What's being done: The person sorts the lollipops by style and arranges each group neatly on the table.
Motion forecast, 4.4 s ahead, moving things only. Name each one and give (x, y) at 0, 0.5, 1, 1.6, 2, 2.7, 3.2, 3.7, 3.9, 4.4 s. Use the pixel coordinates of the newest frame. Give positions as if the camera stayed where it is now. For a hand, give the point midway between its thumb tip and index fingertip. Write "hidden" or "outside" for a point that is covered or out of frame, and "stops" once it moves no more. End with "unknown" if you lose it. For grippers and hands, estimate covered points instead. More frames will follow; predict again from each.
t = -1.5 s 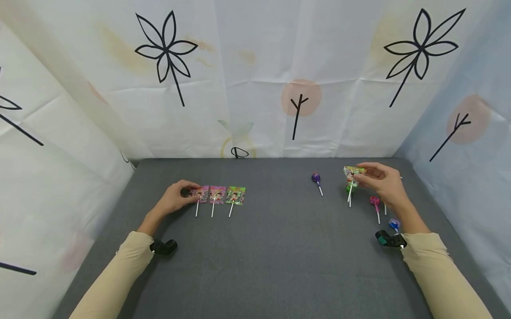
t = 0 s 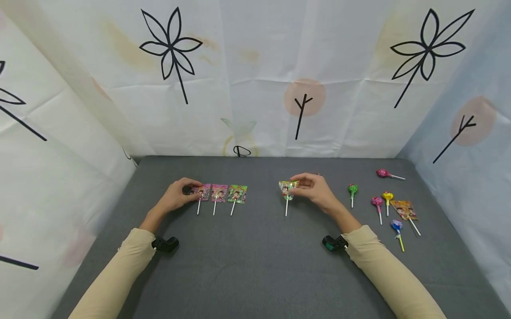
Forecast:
flat lollipop in green wrapper: (287, 190) (274, 192) (262, 195) (259, 193) stops
right hand: (290, 188) (276, 189) (264, 191) (260, 190) (258, 190) (257, 192) (276, 184) (311, 189) (324, 193) (358, 200)

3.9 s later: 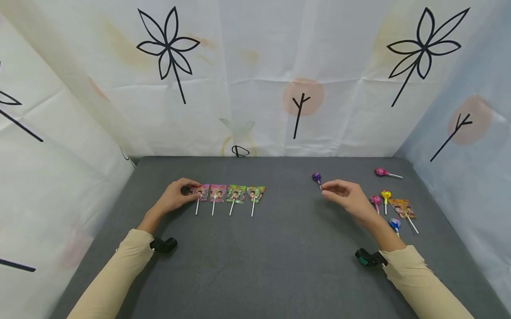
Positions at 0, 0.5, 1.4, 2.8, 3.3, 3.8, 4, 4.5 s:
flat lollipop in orange wrapper: (402, 209) (402, 209) (402, 209) (401, 208) (408, 206) (409, 206) (409, 205) (403, 196)
right hand: (323, 192) (356, 199) (401, 201) (401, 206) (407, 204) (409, 203) (410, 200) (408, 192)

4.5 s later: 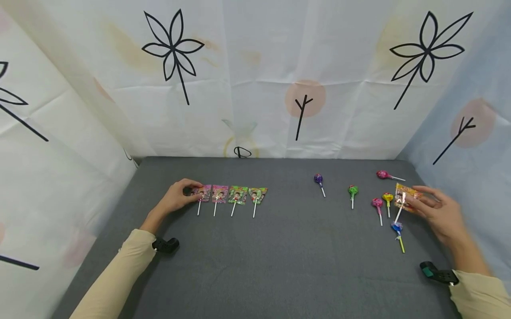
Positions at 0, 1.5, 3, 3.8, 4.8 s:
flat lollipop in orange wrapper: (406, 198) (317, 194) (277, 200) stops
right hand: (411, 195) (320, 189) (277, 194) (285, 190) (327, 175)

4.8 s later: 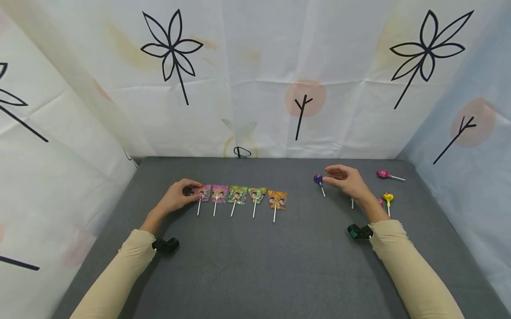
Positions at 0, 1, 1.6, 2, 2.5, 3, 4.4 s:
purple round lollipop: (319, 182) (320, 180) (321, 182) (321, 183) (317, 190) (296, 198) (217, 223)
right hand: (327, 175) (317, 177) (319, 179) (320, 181) (315, 187) (295, 197) (212, 222)

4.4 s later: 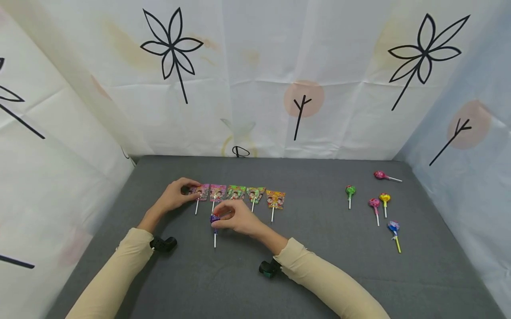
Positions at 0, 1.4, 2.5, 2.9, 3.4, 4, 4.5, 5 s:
purple round lollipop: (215, 222) (194, 227) stops
right hand: (211, 221) (190, 225) (210, 222) (235, 220) (281, 214) (323, 204) (345, 195) (354, 186)

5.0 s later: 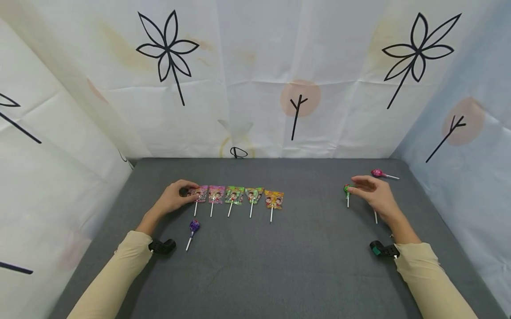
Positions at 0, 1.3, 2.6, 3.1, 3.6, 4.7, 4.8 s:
green round lollipop: (347, 191) (347, 191) (339, 194) (329, 195) (310, 201) (246, 224) (242, 225)
right hand: (352, 185) (344, 189) (337, 191) (328, 193) (309, 198) (244, 222) (240, 224)

